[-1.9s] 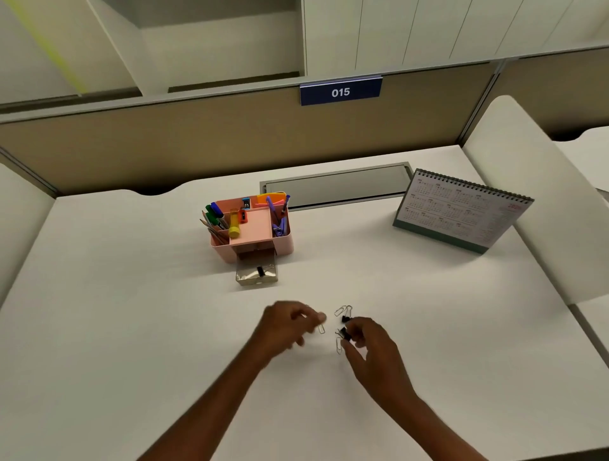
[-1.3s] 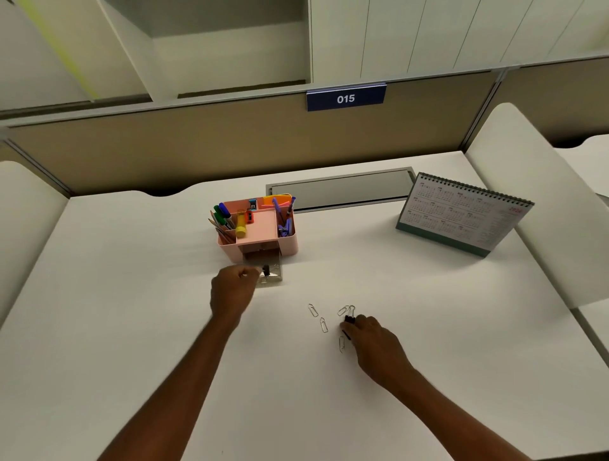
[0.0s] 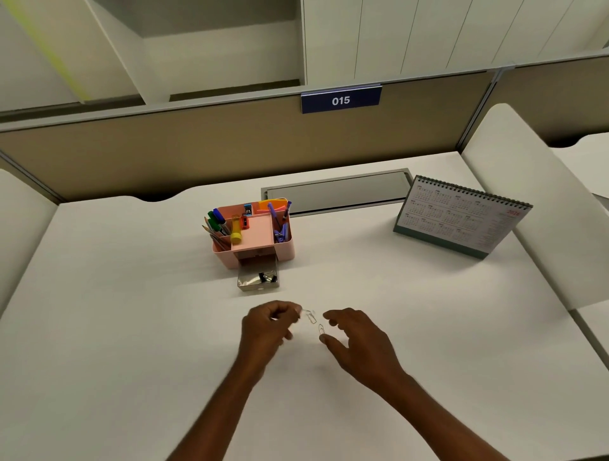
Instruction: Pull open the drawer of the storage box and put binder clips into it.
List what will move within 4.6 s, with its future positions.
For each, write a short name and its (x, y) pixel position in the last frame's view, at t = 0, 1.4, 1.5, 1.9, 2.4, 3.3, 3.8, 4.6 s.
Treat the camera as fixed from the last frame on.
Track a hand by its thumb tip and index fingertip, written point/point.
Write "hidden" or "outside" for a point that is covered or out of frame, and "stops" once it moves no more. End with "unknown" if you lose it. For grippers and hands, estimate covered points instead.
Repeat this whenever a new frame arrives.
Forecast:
clear lower drawer: (258, 277) (258, 277) (258, 277) (258, 277) (258, 277) (259, 271) (260, 259) hidden
black binder clip: hidden (347, 324) (335, 321) (299, 300) (261, 266) (270, 268) hidden hidden
left hand: (297, 307)/(299, 310) (277, 283)/(270, 276) (303, 291)/(296, 289) (291, 288)/(288, 294) (250, 261)/(245, 267) (274, 304)/(265, 289) (276, 284)/(263, 265) (263, 260)/(265, 259)
right hand: (324, 338)/(325, 316) (344, 328)/(346, 315) (331, 327)/(334, 310) (314, 325)/(318, 301) (351, 349)/(347, 335) (363, 360)/(364, 329) stops

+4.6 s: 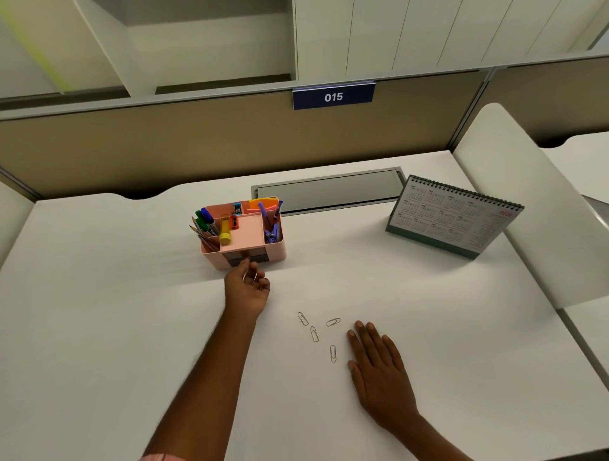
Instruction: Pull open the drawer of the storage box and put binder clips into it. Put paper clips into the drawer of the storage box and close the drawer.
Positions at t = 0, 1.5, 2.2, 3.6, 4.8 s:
clear upper drawer: (245, 255) (248, 269) stops
left hand: (253, 262)/(256, 260) (279, 295)/(280, 298) (316, 344)/(322, 341) (323, 353)/(330, 350) (320, 353)/(328, 348)
right hand: (356, 363)/(357, 332) (352, 361)/(354, 341) (357, 387)/(343, 379) (360, 402)/(348, 386) (361, 403)/(346, 384)

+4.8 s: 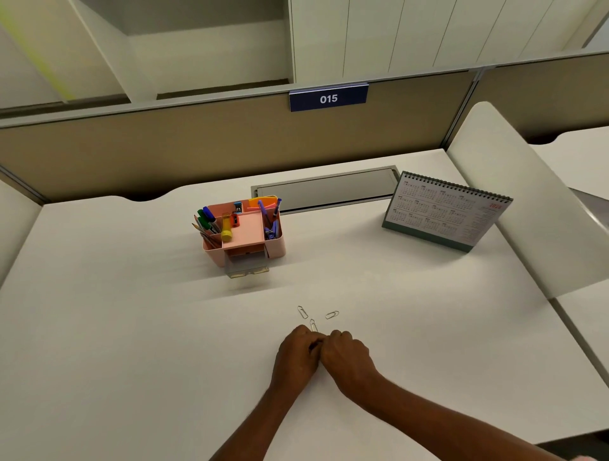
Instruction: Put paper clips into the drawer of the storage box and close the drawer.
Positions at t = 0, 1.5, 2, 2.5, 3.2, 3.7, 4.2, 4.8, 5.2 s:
silver paper clip: (332, 315) hidden (325, 317) (230, 260) hidden hidden hidden hidden hidden
silver paper clip: (314, 325) (314, 325) (315, 326) (316, 326) (325, 328) (322, 327) (324, 325) (301, 296) (238, 253)
left hand: (319, 344)/(327, 340) (255, 271)/(250, 262) (320, 315)/(323, 317) (229, 260)/(224, 261) (232, 258)/(224, 264) (264, 269)/(262, 267) (318, 322)/(319, 317) (292, 304)/(292, 305) (234, 259)/(232, 261)
right hand: (359, 392)/(345, 373) (355, 323)/(346, 324) (333, 319)/(330, 320) (329, 345)/(322, 341) (356, 341)/(350, 342) (349, 346)/(346, 346) (350, 339)/(346, 342) (337, 324)/(344, 330) (309, 322)/(315, 319)

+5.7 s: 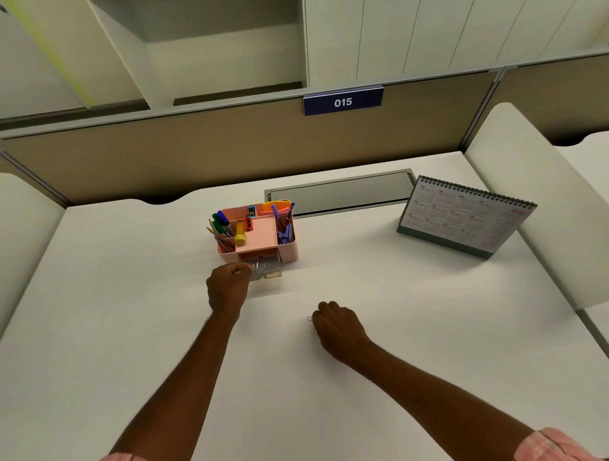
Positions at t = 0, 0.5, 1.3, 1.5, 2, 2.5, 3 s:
silver paper clip: (310, 318) (312, 318) (307, 308) (278, 275) hidden hidden hidden
left hand: (246, 265)/(244, 267) (306, 320)/(306, 314) (302, 308)/(301, 308) (272, 278)/(267, 275) (254, 261)/(248, 268) (272, 288)/(268, 286) (282, 274)/(270, 262)
right hand: (342, 346)/(332, 340) (339, 332)/(333, 333) (334, 327)/(338, 328) (336, 330)/(337, 328) (337, 331)/(337, 330) (341, 340)/(333, 324) (341, 345)/(332, 323)

